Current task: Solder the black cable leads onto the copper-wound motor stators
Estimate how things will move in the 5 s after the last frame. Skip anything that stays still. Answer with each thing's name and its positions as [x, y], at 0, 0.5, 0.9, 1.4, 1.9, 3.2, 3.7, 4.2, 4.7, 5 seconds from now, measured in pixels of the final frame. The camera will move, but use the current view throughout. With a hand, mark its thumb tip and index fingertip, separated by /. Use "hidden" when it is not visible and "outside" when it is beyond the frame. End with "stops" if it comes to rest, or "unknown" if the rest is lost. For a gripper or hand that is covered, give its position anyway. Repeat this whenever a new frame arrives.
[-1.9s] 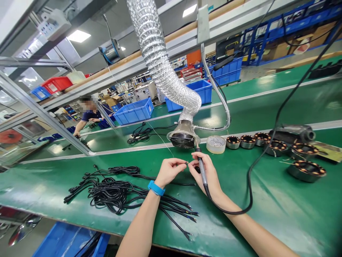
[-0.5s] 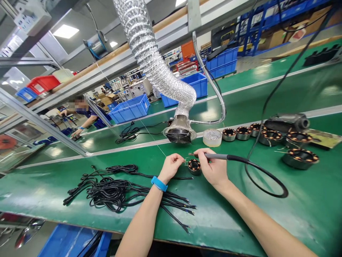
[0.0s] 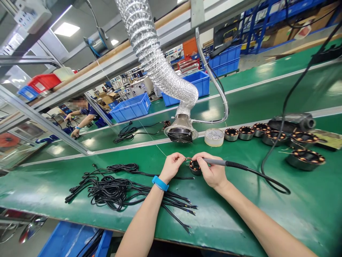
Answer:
grey soldering iron: [213, 161] [217, 159] [217, 160] [216, 161] [217, 162] [211, 164] [194, 164] [194, 165] [194, 166] [198, 165]
copper-wound motor stator: [195, 166] [195, 166] [195, 166] [195, 166] [195, 166] [195, 166] [191, 161] [192, 163] [192, 165] [192, 166]
right hand: [198, 157]/[193, 161] [201, 154]/[196, 158] [201, 155]/[195, 159] [200, 155]/[195, 159] [200, 156]/[195, 160] [197, 154]/[192, 154] [186, 158]/[180, 148] [186, 159]/[180, 149] [186, 162]/[180, 152] [189, 161]/[183, 151]

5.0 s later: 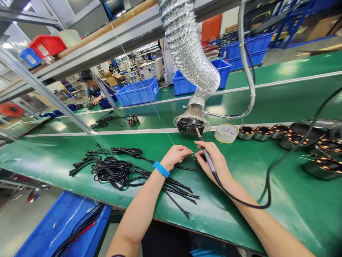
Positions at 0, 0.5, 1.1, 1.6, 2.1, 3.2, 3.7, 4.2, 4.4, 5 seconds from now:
grey soldering iron: [208, 158] [209, 160] [232, 166] [235, 163] [231, 161] [202, 163] [202, 163] [203, 164] stops
right hand: [199, 154]/[194, 143] [200, 152]/[195, 142] [214, 154]/[205, 159] [214, 152]/[205, 157] [216, 150]/[207, 152] [197, 155]/[189, 145] [196, 156]/[188, 146] [197, 158]/[190, 148] [197, 158]/[189, 148] [200, 156]/[194, 146]

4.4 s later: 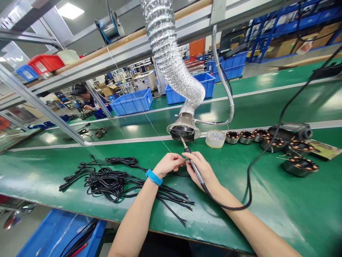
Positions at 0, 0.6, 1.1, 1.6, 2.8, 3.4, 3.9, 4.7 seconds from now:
grey soldering iron: [195, 168] [197, 167] [200, 168] [220, 178] [223, 175] [224, 174] [222, 176] [203, 169]
right hand: [189, 164]/[182, 155] [192, 162]/[186, 152] [193, 164]/[188, 153] [203, 166]/[195, 170] [205, 162]/[197, 166] [207, 161]/[198, 166] [208, 161]/[200, 160] [195, 168]/[192, 155]

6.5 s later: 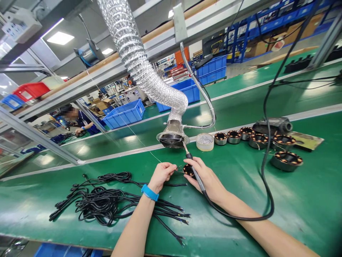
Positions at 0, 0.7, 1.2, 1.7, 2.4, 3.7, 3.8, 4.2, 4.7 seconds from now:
grey soldering iron: [196, 173] [245, 182] [282, 169] [261, 176] [198, 174] [198, 175] [197, 175] [197, 175] [201, 173]
copper-wound motor stator: [189, 171] [176, 167] [175, 164] [172, 152] stops
copper-wound motor stator: [287, 161] [287, 161] [276, 156] [252, 165] [189, 170] [189, 171] [189, 170] [189, 170] [192, 170]
thin solder wire: [150, 151] [143, 155] [148, 151] [140, 153] [143, 153] [148, 152] stops
black cable with leads: [177, 171] [166, 162] [164, 159] [161, 157] stops
left hand: [178, 165]/[175, 171] [165, 155]/[166, 161] [181, 169]/[179, 166] [172, 163]/[176, 162] [179, 167]/[180, 170] [184, 176]/[182, 179] [185, 179]/[185, 179] [181, 165]/[183, 173] [185, 190]/[182, 186]
right hand: [188, 174]/[184, 161] [231, 165]/[220, 153] [270, 164]/[266, 153] [244, 168]/[245, 158] [189, 173]/[185, 163] [188, 175]/[186, 164] [189, 175]/[186, 164] [190, 175]/[186, 165] [191, 173]/[189, 161]

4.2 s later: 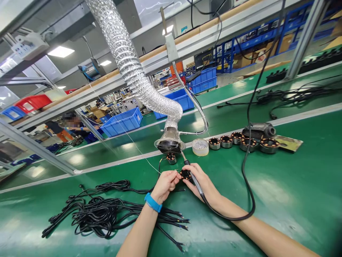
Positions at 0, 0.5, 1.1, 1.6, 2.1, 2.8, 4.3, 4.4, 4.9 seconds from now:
grey soldering iron: [194, 179] [198, 178] [193, 178] [188, 175] [184, 180] [186, 180] [198, 174] stops
copper-wound motor stator: [186, 175] [189, 174] [180, 176] [176, 178] [175, 176] [179, 176] stops
black cable with leads: [178, 191] [179, 191] [175, 174] [172, 174] [174, 177] [174, 177] [169, 174] stops
left hand: [179, 170]/[180, 179] [183, 195]/[180, 191] [177, 176]/[177, 175] [174, 171]/[175, 176] [178, 181]/[175, 181] [176, 179]/[174, 180] [169, 173]/[166, 174] stops
right hand: [187, 180]/[183, 170] [188, 178]/[186, 166] [180, 177]/[179, 165] [175, 171]/[176, 163] [172, 174]/[171, 166] [173, 173]/[173, 166] [181, 172]/[179, 173] stops

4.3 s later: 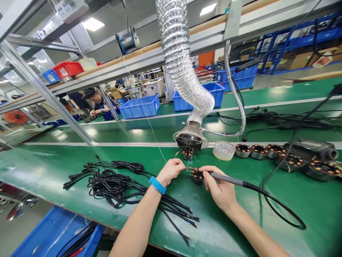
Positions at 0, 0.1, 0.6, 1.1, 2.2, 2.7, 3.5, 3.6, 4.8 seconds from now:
grey soldering iron: [224, 178] [224, 178] [228, 178] [227, 179] [204, 180] [232, 184] [233, 181] [233, 181] [203, 182]
black cable with leads: [186, 169] [186, 169] [185, 168] [186, 169] [188, 171] [187, 171] [187, 171] [187, 171] [189, 176]
left hand: [186, 168]/[182, 168] [186, 167]/[183, 168] [186, 167]/[182, 168] [187, 167]/[183, 169] [188, 171]/[185, 173] [187, 171]/[184, 173] [188, 170]/[184, 173] [188, 170]/[184, 173] [192, 173]/[188, 177]
right hand: [204, 171]/[199, 171] [203, 171]/[199, 171] [206, 170]/[202, 171] [205, 171]/[201, 171] [195, 170]/[189, 161] [209, 174]/[203, 175] [210, 171]/[204, 173] [210, 172]/[204, 173] [197, 174]/[190, 165]

